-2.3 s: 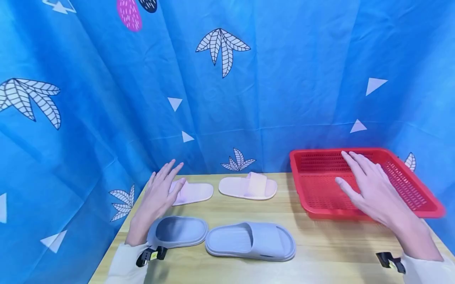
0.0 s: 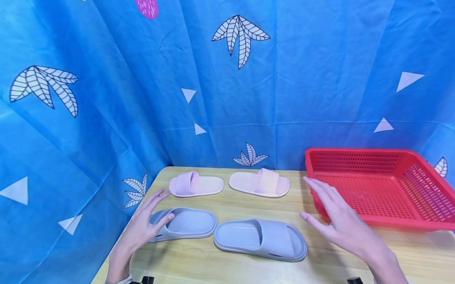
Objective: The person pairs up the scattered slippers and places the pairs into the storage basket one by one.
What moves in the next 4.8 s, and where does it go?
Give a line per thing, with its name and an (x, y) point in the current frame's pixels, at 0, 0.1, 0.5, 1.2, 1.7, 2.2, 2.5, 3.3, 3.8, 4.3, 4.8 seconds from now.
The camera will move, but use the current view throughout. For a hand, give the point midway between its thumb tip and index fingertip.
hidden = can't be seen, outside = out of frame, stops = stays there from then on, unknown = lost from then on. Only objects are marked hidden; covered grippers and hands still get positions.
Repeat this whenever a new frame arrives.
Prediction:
gray slide slipper: (180, 224) (180, 224) (180, 224) (180, 224) (179, 223) (179, 223) (178, 223) (182, 213) (186, 194) (193, 182) (200, 173)
gray slide slipper: (260, 239) (260, 239) (260, 239) (260, 239) (259, 239) (259, 238) (260, 239) (267, 228) (280, 214) (294, 197) (306, 186)
left hand: (168, 204) (167, 205) (168, 209) (174, 220) (173, 222) (173, 222) (171, 224) (173, 213) (177, 197) (182, 186) (188, 177)
right hand: (300, 198) (297, 200) (287, 207) (269, 227) (265, 242) (265, 240) (265, 240) (275, 228) (296, 216) (313, 201) (325, 194)

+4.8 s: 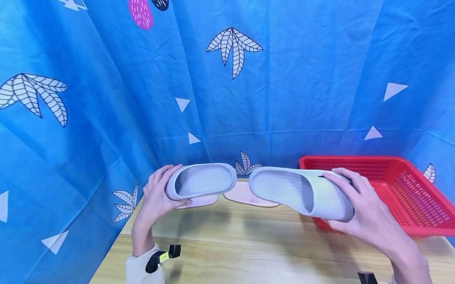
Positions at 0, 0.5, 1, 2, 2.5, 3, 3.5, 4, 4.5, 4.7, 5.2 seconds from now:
gray slide slipper: (196, 181) (203, 175) (206, 175) (216, 175) (225, 178) (230, 181) (236, 182) (235, 184) (234, 184) (234, 185) (237, 187)
gray slide slipper: (303, 192) (317, 183) (329, 179) (321, 183) (313, 187) (305, 188) (301, 189) (294, 192) (290, 193) (288, 194) (284, 196)
left hand: (183, 186) (190, 180) (193, 180) (205, 180) (213, 182) (217, 185) (224, 185) (228, 186) (231, 187) (233, 188) (237, 190)
right hand: (322, 199) (335, 193) (355, 193) (344, 194) (334, 197) (329, 197) (323, 199) (313, 199) (311, 199) (307, 200) (304, 202)

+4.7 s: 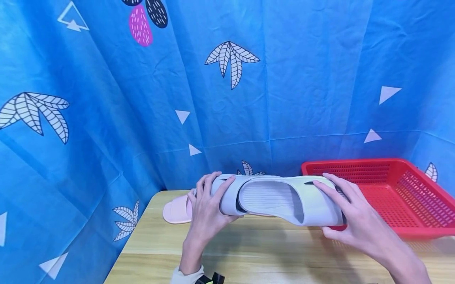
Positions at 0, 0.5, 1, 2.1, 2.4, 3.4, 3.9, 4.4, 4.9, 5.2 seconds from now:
gray slide slipper: (238, 193) (240, 195) (242, 196) (246, 199) (250, 202) (253, 204) (255, 204) (254, 205) (250, 203) (248, 201)
gray slide slipper: (294, 200) (289, 202) (287, 201) (283, 206) (279, 208) (276, 209) (273, 209) (274, 209) (271, 206) (270, 203)
left hand: (237, 197) (241, 199) (242, 199) (246, 202) (250, 204) (255, 207) (257, 207) (255, 206) (249, 204) (246, 202)
right hand: (314, 205) (310, 207) (306, 205) (301, 211) (297, 214) (291, 214) (287, 213) (286, 214) (289, 213) (299, 211)

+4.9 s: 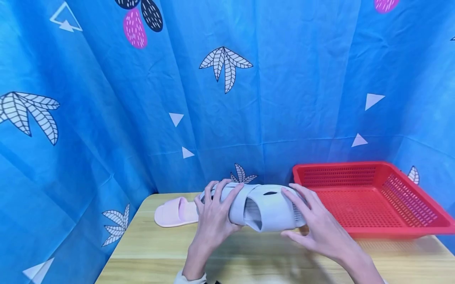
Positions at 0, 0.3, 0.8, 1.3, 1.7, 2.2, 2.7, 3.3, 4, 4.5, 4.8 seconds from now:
gray slide slipper: (243, 204) (241, 202) (239, 201) (237, 199) (236, 199) (237, 200) (236, 200) (235, 199) (240, 200) (248, 195) (256, 190)
gray slide slipper: (264, 207) (262, 204) (261, 203) (259, 201) (258, 200) (259, 201) (259, 200) (258, 199) (261, 198) (269, 189) (277, 180)
left hand: (242, 206) (239, 204) (238, 203) (235, 201) (235, 200) (235, 201) (236, 201) (235, 201) (237, 203) (243, 198) (251, 191)
right hand: (281, 214) (290, 212) (309, 210) (325, 216) (336, 219) (346, 220) (354, 224) (358, 227) (359, 231) stops

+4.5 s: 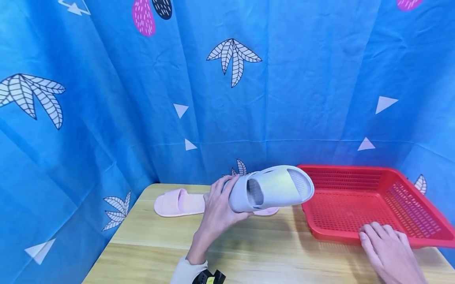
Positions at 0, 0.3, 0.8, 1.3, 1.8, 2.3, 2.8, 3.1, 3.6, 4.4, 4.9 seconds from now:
gray slide slipper: (248, 192) (258, 189) (280, 184) (312, 182) (326, 180) (337, 184) (343, 188) (346, 194) (351, 204) (355, 213) (356, 221)
gray slide slipper: (270, 189) (279, 180) (300, 174) (334, 173) (349, 172) (363, 177) (369, 183) (373, 190) (375, 204) (380, 215) (382, 220)
left hand: (243, 195) (251, 189) (268, 184) (294, 180) (307, 179) (319, 181) (324, 187) (328, 192) (333, 201) (337, 215) (338, 219)

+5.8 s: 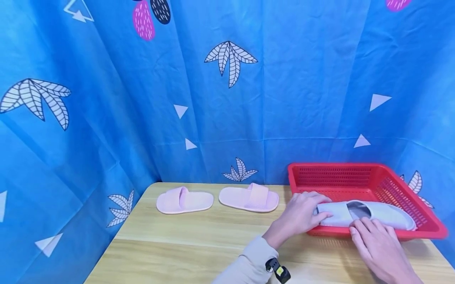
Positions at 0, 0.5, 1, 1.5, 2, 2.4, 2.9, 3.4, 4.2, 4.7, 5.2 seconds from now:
left hand: (331, 208) (317, 207) (296, 207) (276, 200) (262, 192) (254, 189) (241, 184) (231, 180) (211, 176) (200, 176) (191, 180)
right hand: (347, 230) (348, 230) (347, 230) (346, 227) (327, 211) (315, 202) (297, 191) (282, 185) (266, 180) (261, 181) (256, 182)

